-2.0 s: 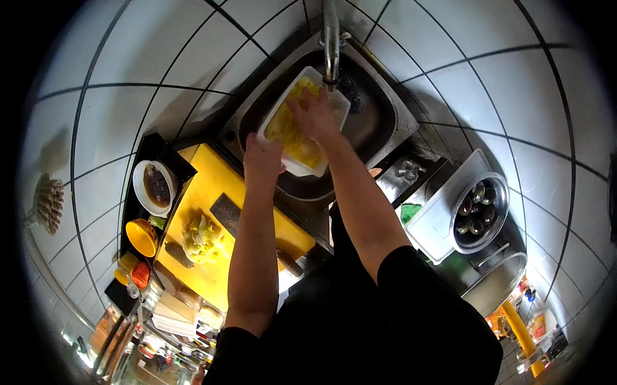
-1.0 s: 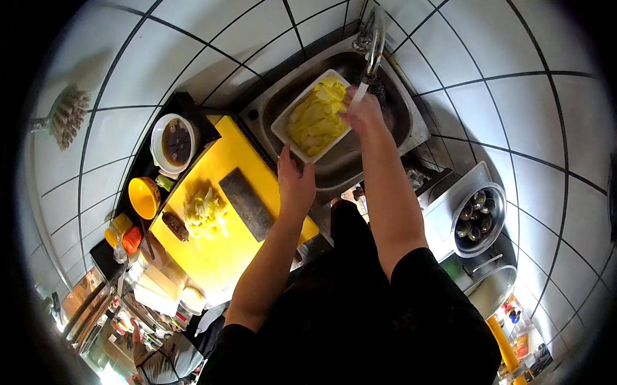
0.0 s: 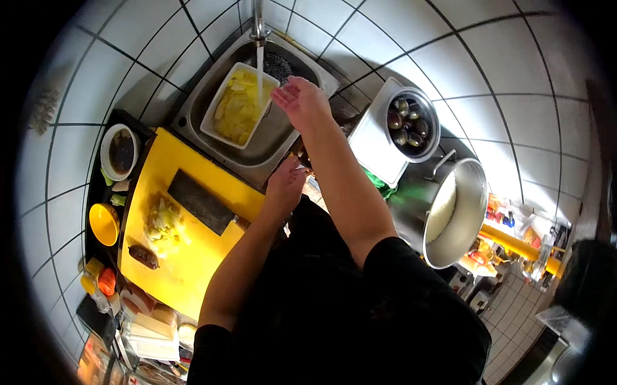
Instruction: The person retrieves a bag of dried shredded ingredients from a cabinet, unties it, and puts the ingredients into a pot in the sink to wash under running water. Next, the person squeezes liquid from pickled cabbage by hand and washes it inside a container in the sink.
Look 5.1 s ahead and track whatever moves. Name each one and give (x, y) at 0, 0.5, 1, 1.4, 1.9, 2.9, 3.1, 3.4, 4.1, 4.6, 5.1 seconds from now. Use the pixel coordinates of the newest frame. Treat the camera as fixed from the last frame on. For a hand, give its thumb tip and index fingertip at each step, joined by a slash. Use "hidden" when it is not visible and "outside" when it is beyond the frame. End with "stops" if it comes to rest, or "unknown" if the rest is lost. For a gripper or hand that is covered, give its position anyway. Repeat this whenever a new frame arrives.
white plastic tub of pickled cabbage: (239, 105) (239, 105) (239, 105) (239, 105) (239, 105) (239, 105) (239, 105) (236, 107) (255, 109) stops
white rectangular plastic lid: (378, 138) (378, 138) (377, 133) (336, 108) (288, 148) (202, 223) (187, 242) (184, 247) (184, 235) (181, 233) (181, 231)
steel bowl of dark eggs: (412, 124) (412, 124) (413, 123) (416, 124) (405, 128) (400, 120) stops
left hand: (302, 172)/(296, 158) (332, 161)/(342, 152) (359, 150)/(363, 146) (304, 148)/(308, 140) (257, 200)/(259, 189) (192, 280)/(189, 265) (188, 297)/(183, 284) (193, 308)/(184, 295) (189, 297)/(183, 284) (188, 296)/(182, 282) (187, 292)/(179, 279)
right hand: (293, 78)/(291, 81) (316, 114)/(312, 109) (418, 152)/(417, 151) (419, 153)/(418, 153) (406, 151)/(410, 152) (290, 102)/(285, 102) (263, 82)/(258, 82) (253, 71)/(245, 89) (269, 85)/(263, 102) (269, 77)/(265, 83) (269, 80)/(266, 86)

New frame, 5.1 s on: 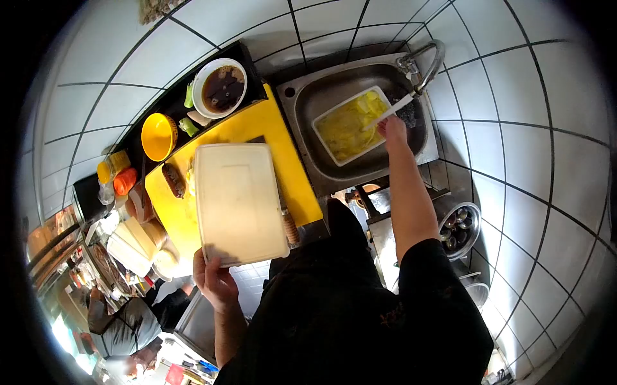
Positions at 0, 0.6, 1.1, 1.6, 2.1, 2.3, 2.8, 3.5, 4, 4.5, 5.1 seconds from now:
white plastic tub of pickled cabbage: (354, 126) (355, 125) (357, 126) (357, 126) (357, 126) (357, 126) (357, 126) (357, 126) (355, 125) (356, 127) (319, 204)
white rectangular plastic lid: (240, 204) (241, 207) (238, 209) (238, 208) (241, 206) (242, 206) (243, 206) (243, 209) (225, 226) (189, 249) (143, 292)
left hand: (214, 261)/(212, 243) (217, 265)/(214, 248) (215, 268)/(213, 251) (215, 267)/(212, 250) (216, 265)/(215, 248) (216, 264)/(214, 248) (218, 265)/(215, 248) (219, 268)/(216, 251) (209, 284)/(207, 269) (186, 303)/(181, 292) (158, 333)/(151, 327)
right hand: (386, 112)/(380, 113) (375, 115)/(370, 119) (411, 76)/(408, 77) (405, 76)/(403, 78) (405, 76)/(402, 79) (408, 73)/(401, 79) (416, 72)/(409, 75) (392, 130)/(392, 134) (371, 140)/(372, 141) (379, 142)/(382, 143) (383, 189)/(385, 188)

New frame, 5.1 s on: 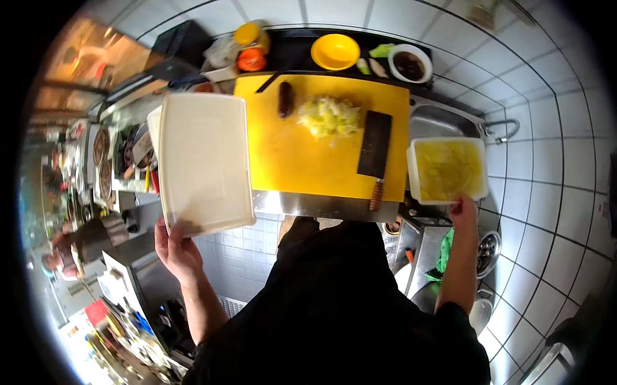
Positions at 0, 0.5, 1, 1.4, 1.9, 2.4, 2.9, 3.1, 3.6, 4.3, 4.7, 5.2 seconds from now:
white plastic tub of pickled cabbage: (447, 170) (316, 193) (206, 209) (186, 224) (186, 224) (211, 197) (210, 190) (205, 191) (184, 187) (197, 166) (195, 166) (206, 164)
white rectangular plastic lid: (205, 162) (161, 178) (224, 165) (251, 166) (262, 166) (270, 164) (266, 166) (262, 168) (227, 173) (234, 155) (228, 156) (226, 156)
stack of empty white plastic tubs: (155, 130) (155, 130) (155, 130) (155, 130) (155, 130) (155, 130) (155, 130) (155, 130) (155, 130) (155, 130) (173, 136) (177, 134)
left hand: (178, 229)/(173, 215) (149, 235)/(147, 228) (195, 206)/(194, 196) (231, 212)/(232, 197) (240, 223)/(241, 207) (222, 164)/(225, 165) (236, 187)/(237, 191) (239, 200)/(239, 200) (226, 207)/(227, 208) (171, 189)/(171, 197) (170, 163)/(176, 161) (204, 188)/(206, 186)
right hand: (459, 194)/(461, 194) (378, 204)/(379, 201) (291, 189)/(293, 188) (301, 182)/(298, 182) (310, 158)/(312, 154) (304, 145)/(309, 144) (297, 140)/(308, 145) (288, 137)/(300, 140) (245, 126)/(255, 121) (245, 154)/(254, 148) (241, 192)/(248, 186) (241, 194)/(246, 189)

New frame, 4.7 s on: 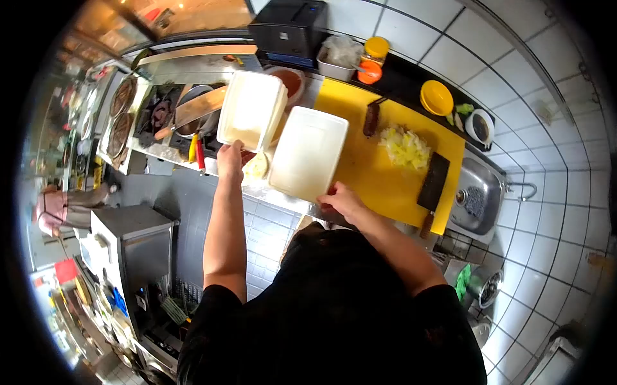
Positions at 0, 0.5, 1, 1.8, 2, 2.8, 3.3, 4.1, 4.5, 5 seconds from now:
white plastic tub of pickled cabbage: (308, 156) (316, 157) (335, 166) (321, 161) (319, 160) (316, 157) stops
steel bowl of dark eggs: (491, 290) (491, 290) (491, 290) (493, 290) (492, 289) (501, 285) (484, 250) (470, 239) (459, 209) (454, 166)
left hand: (241, 140)/(246, 140) (273, 180)/(270, 178) (271, 178)/(268, 176) (270, 176)/(269, 175) (269, 176)/(268, 175) (269, 177)/(268, 175) (268, 178)/(269, 175) (271, 196)/(266, 189) (272, 205)/(268, 197) (276, 205)/(279, 202)
right hand: (319, 195)/(325, 191) (320, 197)/(324, 194) (331, 202)/(333, 198) (481, 296)/(476, 296) (481, 297)/(477, 296) (489, 295)/(488, 294) (472, 268)/(471, 269) (461, 260)/(462, 259) (456, 229)/(455, 228) (453, 187)/(449, 187)

